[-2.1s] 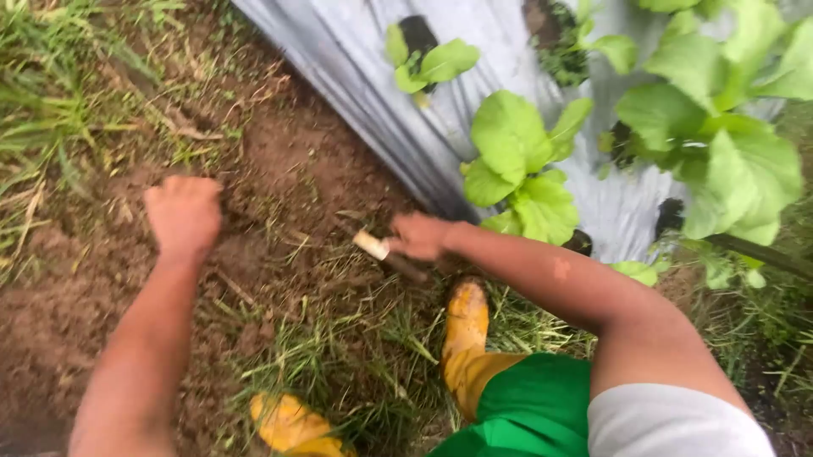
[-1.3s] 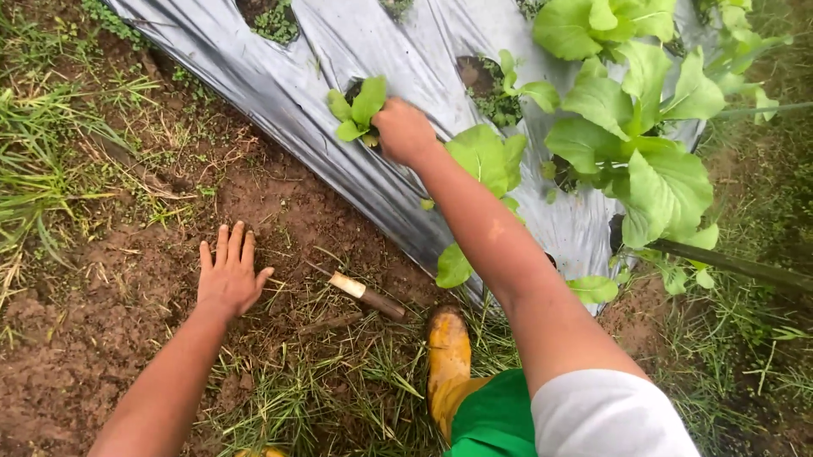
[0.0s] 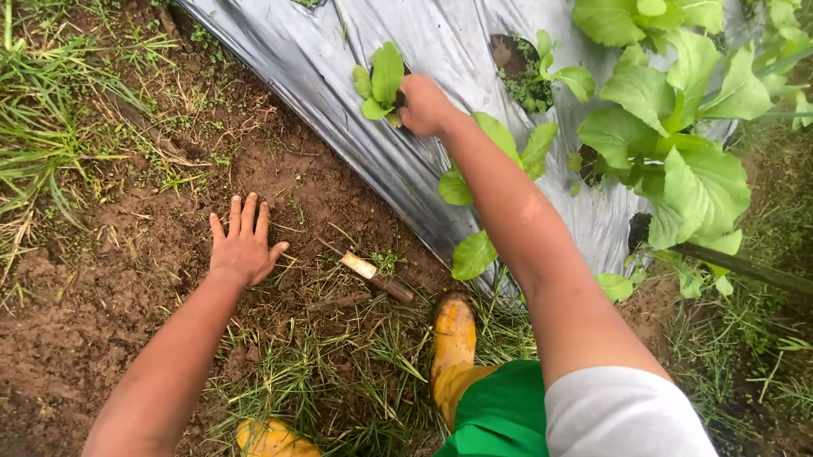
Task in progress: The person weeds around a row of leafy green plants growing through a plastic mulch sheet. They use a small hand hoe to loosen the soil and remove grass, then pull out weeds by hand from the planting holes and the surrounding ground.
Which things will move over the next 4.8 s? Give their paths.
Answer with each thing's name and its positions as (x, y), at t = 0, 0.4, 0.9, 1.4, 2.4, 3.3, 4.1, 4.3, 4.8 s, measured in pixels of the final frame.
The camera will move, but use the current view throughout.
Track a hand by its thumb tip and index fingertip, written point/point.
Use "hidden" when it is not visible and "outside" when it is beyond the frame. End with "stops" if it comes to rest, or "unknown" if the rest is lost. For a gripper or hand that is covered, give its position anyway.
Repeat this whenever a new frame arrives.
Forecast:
left hand: (289, 242)/(267, 203) (289, 242)/(267, 203) (290, 242)/(269, 202) (305, 218)/(268, 183) (333, 220)/(276, 182) stops
right hand: (407, 110)/(399, 111) (398, 107)/(396, 96) (425, 127)/(420, 124) (557, 89)/(540, 98) (563, 114)/(557, 98) (576, 69)/(577, 77) (548, 74)/(545, 85) (552, 87)/(558, 92) (538, 57)/(526, 39)

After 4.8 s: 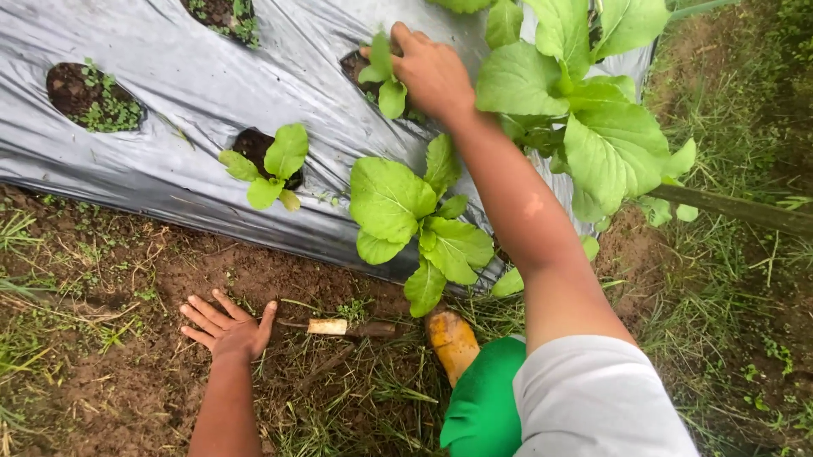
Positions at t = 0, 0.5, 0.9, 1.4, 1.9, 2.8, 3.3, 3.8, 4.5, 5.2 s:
clump of small green weeds: hidden (420, 54) (281, 149) (228, 256) stops
right hand: (397, 67)/(375, 54) (430, 44)/(418, 45) (353, 182)/(321, 151) (399, 108)/(396, 60) (388, 109)/(390, 80) (415, 82)/(400, 82) (392, 103)/(387, 107) (397, 120)/(393, 93) (409, 111)/(402, 85) (373, 104)/(335, 75)

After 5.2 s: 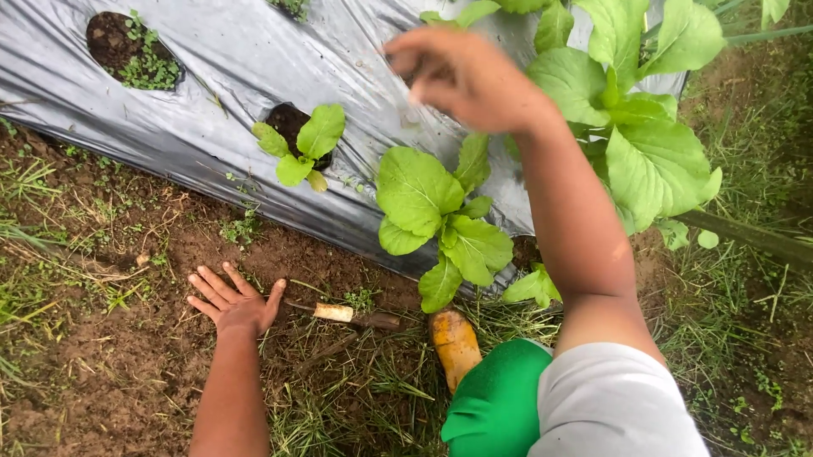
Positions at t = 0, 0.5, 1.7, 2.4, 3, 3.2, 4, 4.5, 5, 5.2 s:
left hand: (285, 280)/(224, 263) (285, 280)/(224, 263) (286, 280)/(225, 263) (283, 285)/(223, 266) (382, 219)/(377, 223) (432, 211)/(422, 218) (504, 282)/(492, 281) (444, 262)/(449, 251) (430, 255)/(441, 252) (428, 254)/(442, 249)
right hand: (416, 88)/(385, 52) (450, 90)/(451, 94) (427, 87)/(438, 67) (452, 209)/(456, 202) (472, 241)/(482, 185) (480, 244)/(488, 194) (504, 227)/(458, 216) (502, 232)/(495, 230) (434, 242)/(461, 234) (440, 228)/(452, 225)

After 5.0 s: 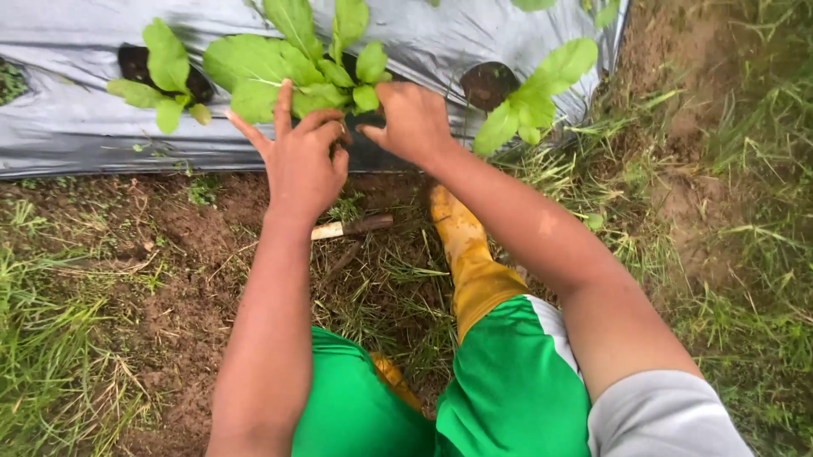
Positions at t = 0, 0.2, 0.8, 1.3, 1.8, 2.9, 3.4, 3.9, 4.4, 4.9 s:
left hand: (337, 149)/(349, 141) (335, 150)/(349, 138) (331, 150)/(342, 135) (346, 154)/(352, 144) (358, 152)/(351, 154) (374, 161)/(340, 137) (387, 155)/(367, 151) (327, 145)/(317, 148) (277, 178)/(277, 162) (259, 227)/(250, 218)
right hand: (358, 132)/(384, 110) (362, 113)/(373, 103) (412, 209)/(410, 198) (478, 83)/(499, 85) (459, 167)/(462, 175) (557, 66)/(539, 48) (469, 2)/outside outside outside (438, 186)/(437, 177)

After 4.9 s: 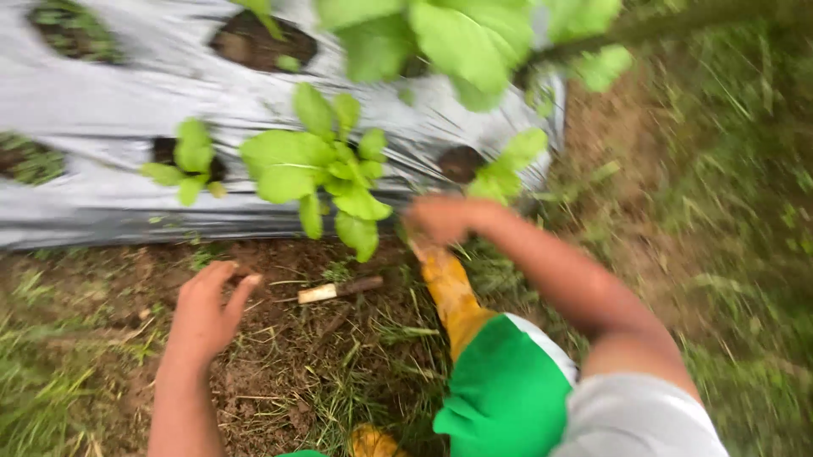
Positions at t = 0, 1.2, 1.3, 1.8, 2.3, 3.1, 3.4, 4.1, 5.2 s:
small hand hoe with wooden handle: (319, 293) (291, 296) (288, 289) (128, 283) (328, 315) (297, 381) (148, 318) (175, 319) (113, 284)
left hand: (258, 286)/(249, 279) (96, 407)/(100, 406) (113, 407)/(114, 413) (137, 425)/(145, 423) (125, 421)/(132, 411) (30, 453)/outside (41, 433)/(42, 454) (172, 429)/(161, 431) (271, 396)/(244, 386)
right hand: (418, 246)/(418, 238) (332, 289)/(307, 277) (319, 300)/(308, 268) (156, 300)/(179, 278) (349, 330)/(363, 313) (316, 388)/(336, 383) (172, 326)/(188, 346) (199, 329)/(217, 337) (144, 294)/(161, 299)

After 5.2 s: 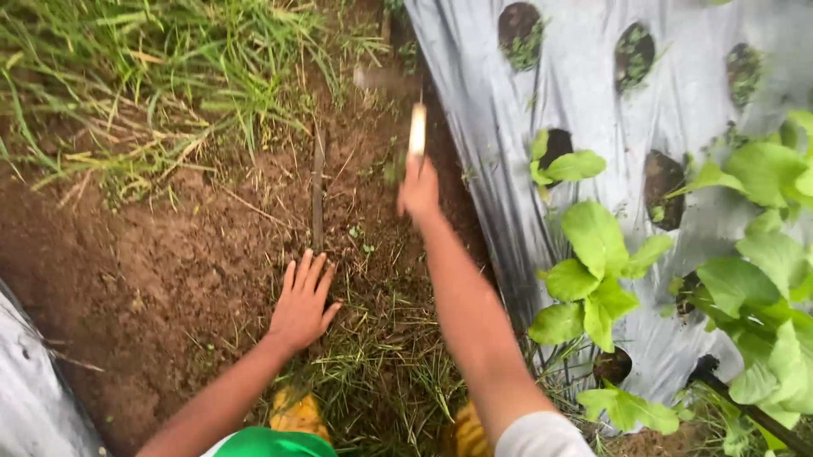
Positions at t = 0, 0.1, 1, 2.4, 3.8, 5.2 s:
small hand hoe with wooden handle: (418, 131) (414, 178) (387, 117) (403, 140) (422, 311) (426, 256)
left hand: (341, 303)/(333, 270) (336, 302)/(333, 267) (330, 299)/(330, 268) (326, 302)/(326, 271) (323, 238)/(296, 228) (383, 319)/(374, 318)
right hand: (413, 157)/(404, 169) (408, 207)/(400, 218) (379, 143)/(376, 159) (378, 161)/(383, 168) (431, 335)/(438, 358) (440, 275)/(426, 298)

